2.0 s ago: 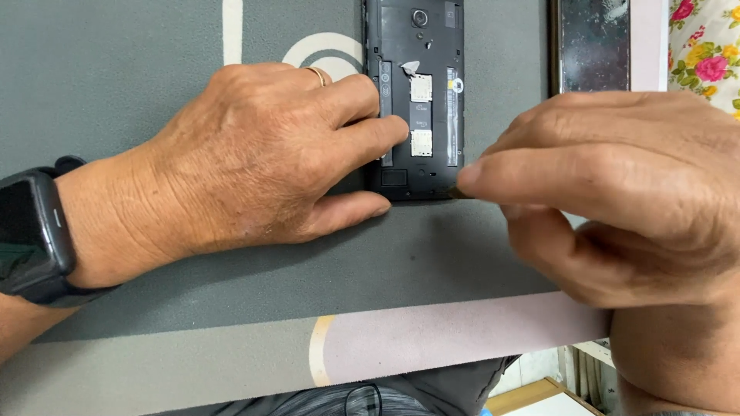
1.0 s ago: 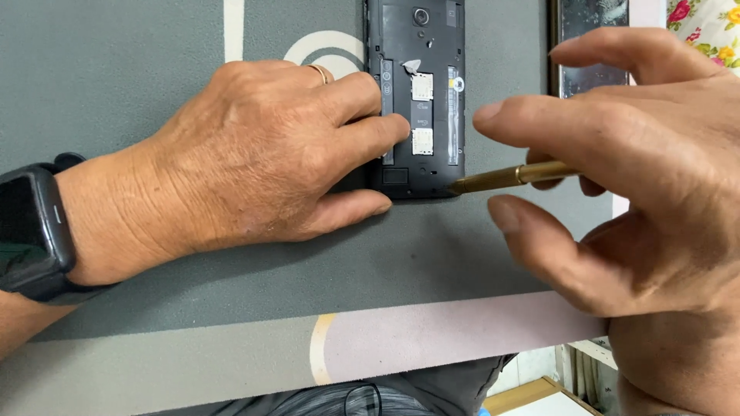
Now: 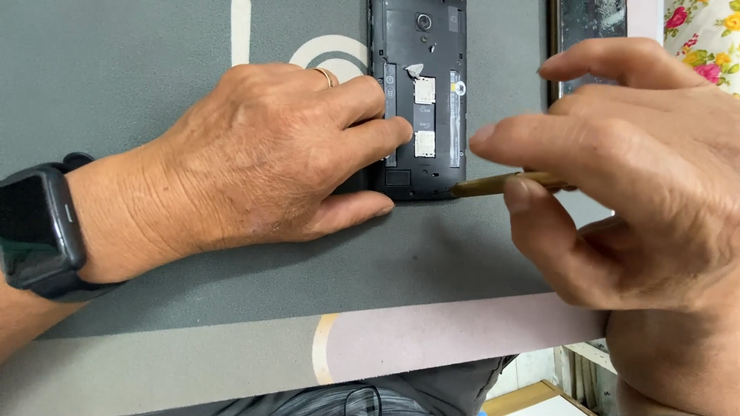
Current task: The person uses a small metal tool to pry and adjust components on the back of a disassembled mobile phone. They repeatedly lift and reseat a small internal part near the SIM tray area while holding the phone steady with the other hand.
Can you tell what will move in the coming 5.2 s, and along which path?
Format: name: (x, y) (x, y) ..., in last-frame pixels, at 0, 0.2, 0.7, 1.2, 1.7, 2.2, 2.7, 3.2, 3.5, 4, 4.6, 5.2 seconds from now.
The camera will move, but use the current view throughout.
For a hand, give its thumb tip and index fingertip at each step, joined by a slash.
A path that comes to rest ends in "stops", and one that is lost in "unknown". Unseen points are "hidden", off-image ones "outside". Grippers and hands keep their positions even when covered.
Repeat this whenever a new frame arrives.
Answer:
brass precision screwdriver: (515, 181) (470, 192) (474, 190) (471, 192) (475, 190) (470, 195) (482, 188) (486, 194) (475, 193) (475, 191) (482, 191) (485, 186)
left hand: (383, 203)/(383, 133) (383, 202)/(381, 134) (384, 202)/(382, 135) (384, 202)/(378, 139) (385, 202)/(379, 139) (383, 202)/(377, 137) (384, 203)/(374, 139) (384, 202)/(371, 141) (385, 201)/(379, 137) stops
right hand: (531, 160)/(487, 140) (517, 160)/(485, 153) (514, 148)/(487, 146) (511, 137)/(482, 146) (507, 138)/(484, 133) (520, 152)/(475, 153) (496, 152)/(489, 136) (536, 157)/(481, 153) (529, 147)/(485, 153) (510, 138)/(491, 142) (531, 149)/(485, 155) (535, 145)/(489, 138)

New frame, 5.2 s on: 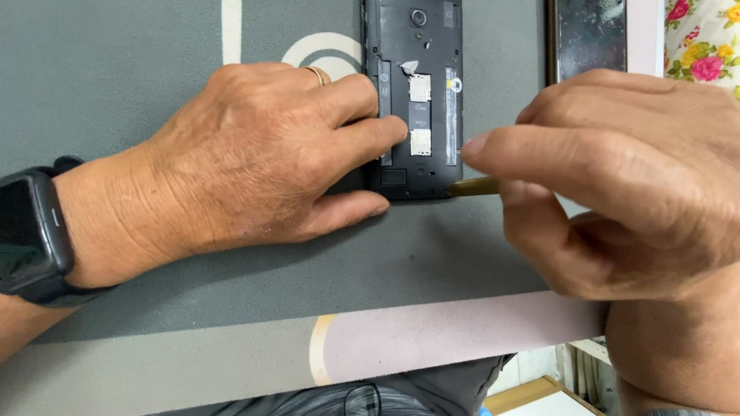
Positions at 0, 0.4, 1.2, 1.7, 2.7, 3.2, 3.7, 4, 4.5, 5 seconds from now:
brass precision screwdriver: (479, 186) (474, 191) (523, 179) (515, 180) (515, 181) hidden hidden hidden hidden hidden
left hand: (381, 199)/(371, 138) (380, 201)/(384, 132) stops
right hand: (528, 143)/(482, 137) (513, 126)/(486, 158) (599, 111)/(529, 151) (580, 113)/(520, 150) (588, 129)/(497, 141) (607, 166)/(534, 173) (609, 173)/(553, 188) (610, 183)/(563, 194) (593, 180)/(552, 180) (585, 190)/(539, 188)

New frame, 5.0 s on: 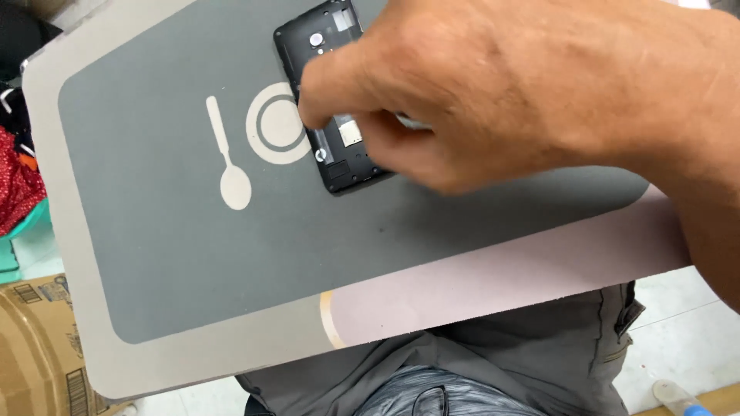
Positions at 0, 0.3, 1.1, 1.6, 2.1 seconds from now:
brass precision screwdriver: hidden hidden (371, 137) (372, 146) (364, 154)
right hand: (414, 115)/(358, 133) (400, 107)/(363, 130) (395, 86)/(339, 122) (400, 92)/(349, 130) (371, 99)/(342, 134)

